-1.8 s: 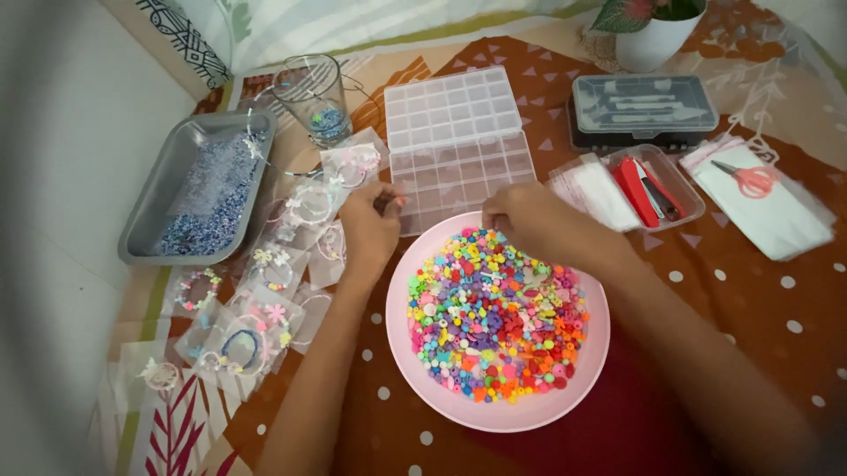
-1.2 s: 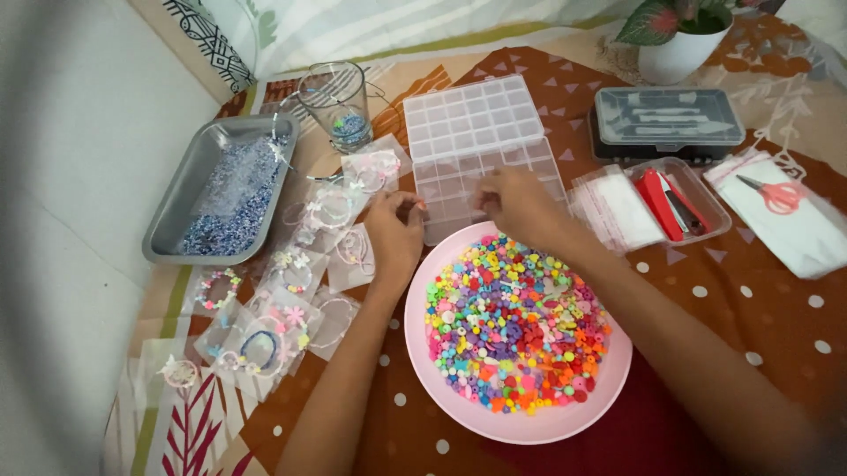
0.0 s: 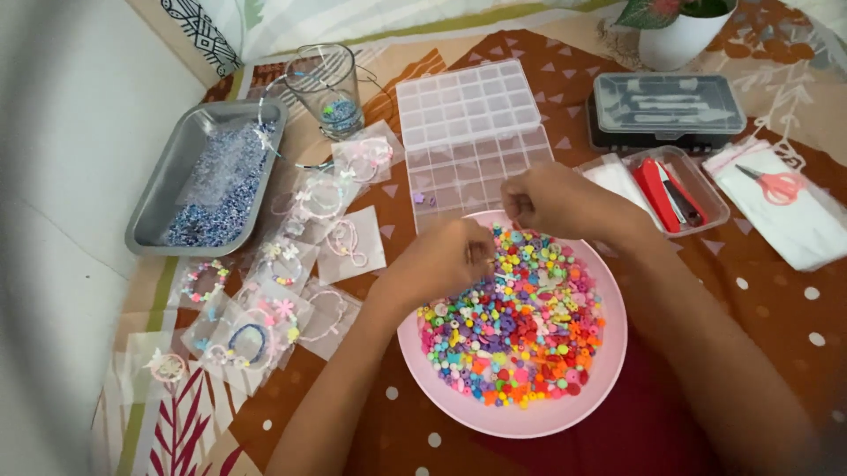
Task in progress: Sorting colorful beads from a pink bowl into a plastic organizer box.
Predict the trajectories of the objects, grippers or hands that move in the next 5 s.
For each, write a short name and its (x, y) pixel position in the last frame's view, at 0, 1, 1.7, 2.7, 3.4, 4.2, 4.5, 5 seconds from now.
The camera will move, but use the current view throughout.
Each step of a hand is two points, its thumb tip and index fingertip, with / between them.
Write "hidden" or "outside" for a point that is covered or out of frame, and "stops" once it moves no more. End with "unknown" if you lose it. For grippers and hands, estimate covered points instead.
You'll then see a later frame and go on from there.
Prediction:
left hand: (489, 270)/(488, 264) (477, 278)/(488, 280) (418, 202)/(424, 197) (477, 258)/(484, 253) (501, 308)/(505, 304) (487, 300)/(489, 298) (492, 307)/(496, 304) (415, 208)/(421, 200)
right hand: (525, 224)/(520, 226) (522, 266)/(522, 251) (525, 266)/(523, 263) (517, 240)/(512, 239) (534, 282)/(539, 272) (518, 235)/(510, 233) (518, 239)/(510, 239) (488, 219)/(486, 216)

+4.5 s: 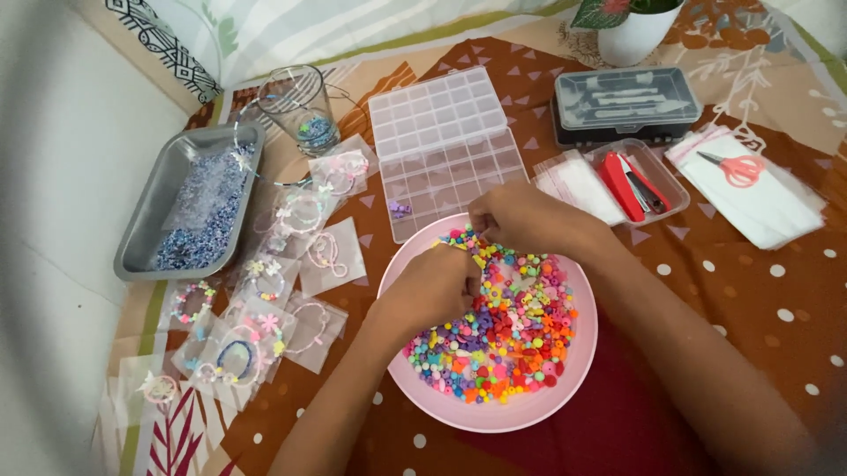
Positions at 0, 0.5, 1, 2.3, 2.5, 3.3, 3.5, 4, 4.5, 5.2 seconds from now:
left hand: (468, 305)/(472, 302) (391, 214)/(396, 206) (388, 211)/(394, 202) (438, 296)/(443, 293) (436, 279)/(446, 277) (389, 222)/(394, 219) (385, 220)/(391, 216) (443, 281)/(449, 279) (460, 307)/(458, 300) (452, 314)/(449, 298)
right hand: (487, 237)/(481, 237) (459, 219)/(457, 217) (417, 203)/(408, 203) (494, 296)/(495, 277) (501, 269)/(501, 272) (423, 213)/(421, 215) (418, 215)/(411, 214) (491, 292)/(487, 292) (494, 286)/(490, 272) (490, 292)/(486, 274)

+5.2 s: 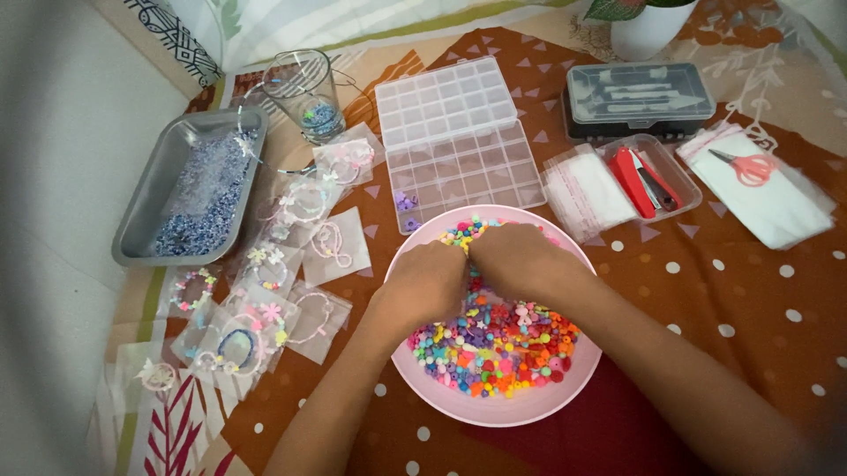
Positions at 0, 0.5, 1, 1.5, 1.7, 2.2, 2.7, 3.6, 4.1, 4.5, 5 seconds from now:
left hand: (457, 308)/(454, 291) (462, 287)/(464, 286) (460, 291)/(457, 277) (465, 283)/(461, 281) (458, 275)/(460, 275) (390, 215)/(395, 204) (394, 214)/(403, 208) (394, 209)/(398, 205) (391, 205)/(394, 201) (391, 204)/(397, 198) (448, 279)/(450, 278)
right hand: (496, 287)/(492, 268) (507, 272)/(505, 270) (496, 269)/(492, 253) (488, 265)/(488, 249) (495, 265)/(489, 255) (494, 265)/(487, 257) (495, 262)/(490, 261) (460, 222)/(455, 227) (417, 201)/(415, 197) (438, 202)/(432, 202) (509, 267)/(513, 260)

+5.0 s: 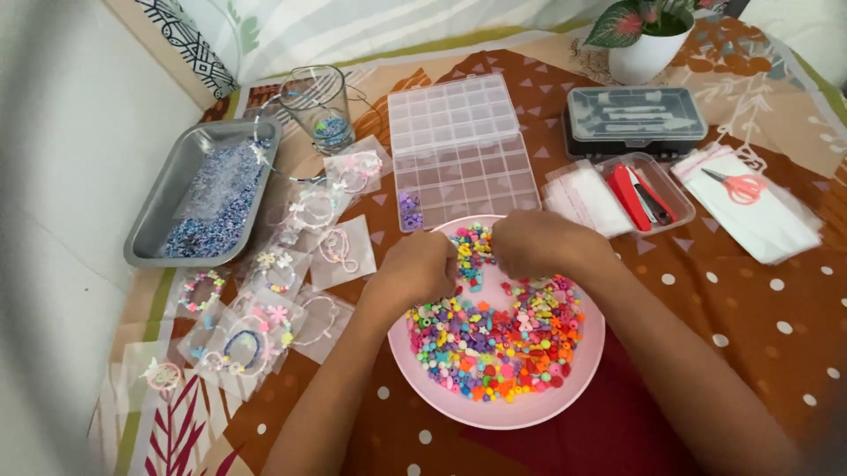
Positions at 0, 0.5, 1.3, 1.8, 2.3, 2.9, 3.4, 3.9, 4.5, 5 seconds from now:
left hand: (449, 286)/(451, 285) (441, 284)/(441, 284) (443, 281)/(448, 280) (411, 216)/(411, 206) (410, 220)/(418, 211) (407, 214)/(412, 206) (408, 213)/(413, 206) (405, 213)/(412, 206) (396, 214)/(406, 205) (395, 217)/(405, 206)
right hand: (509, 276)/(513, 270) (500, 274)/(499, 278) (495, 283)/(489, 277) (498, 256)/(485, 264) (505, 254)/(495, 261) (499, 272)/(486, 259) (489, 284)/(481, 270) (485, 286)/(472, 272) (423, 213)/(418, 206) (423, 208)/(411, 206)

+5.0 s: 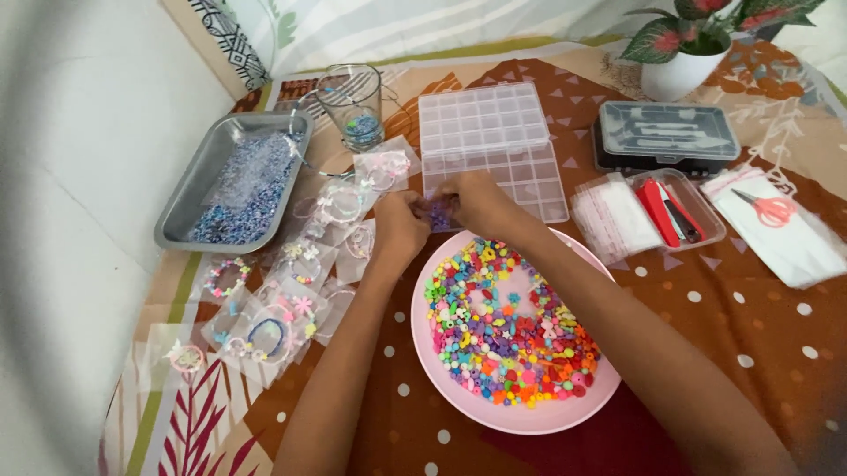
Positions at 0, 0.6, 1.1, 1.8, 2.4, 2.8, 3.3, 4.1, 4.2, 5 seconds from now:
left hand: (420, 217)/(430, 208) (430, 216)/(440, 209) (516, 273)/(527, 271) (498, 280)/(497, 280) (478, 252)/(486, 249) (448, 194)/(452, 188) (436, 196)/(439, 192) (430, 191)/(435, 185) (431, 191)/(435, 186) (421, 195)/(427, 192)
right hand: (450, 210)/(437, 208) (543, 257)/(545, 261) (537, 266)/(544, 261) (519, 269)/(521, 262) (532, 272)/(524, 266) (525, 271)/(516, 267) (502, 229)/(496, 227) (458, 181)/(448, 179) (479, 182)/(467, 179) (513, 224)/(506, 221)

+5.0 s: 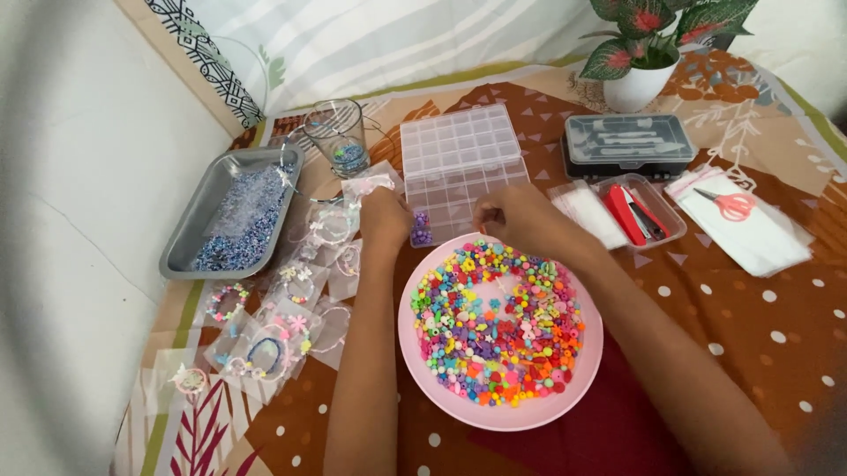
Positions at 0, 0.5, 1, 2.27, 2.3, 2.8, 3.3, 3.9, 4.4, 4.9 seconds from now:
right hand: (485, 234)/(480, 232) (433, 223)/(431, 225) (429, 215)/(427, 214) (426, 220)/(428, 217) (426, 219)/(429, 217) (426, 218)/(426, 219) (423, 221)/(428, 219) (420, 214)/(419, 213) (423, 220)/(427, 215) (493, 286)/(497, 289)

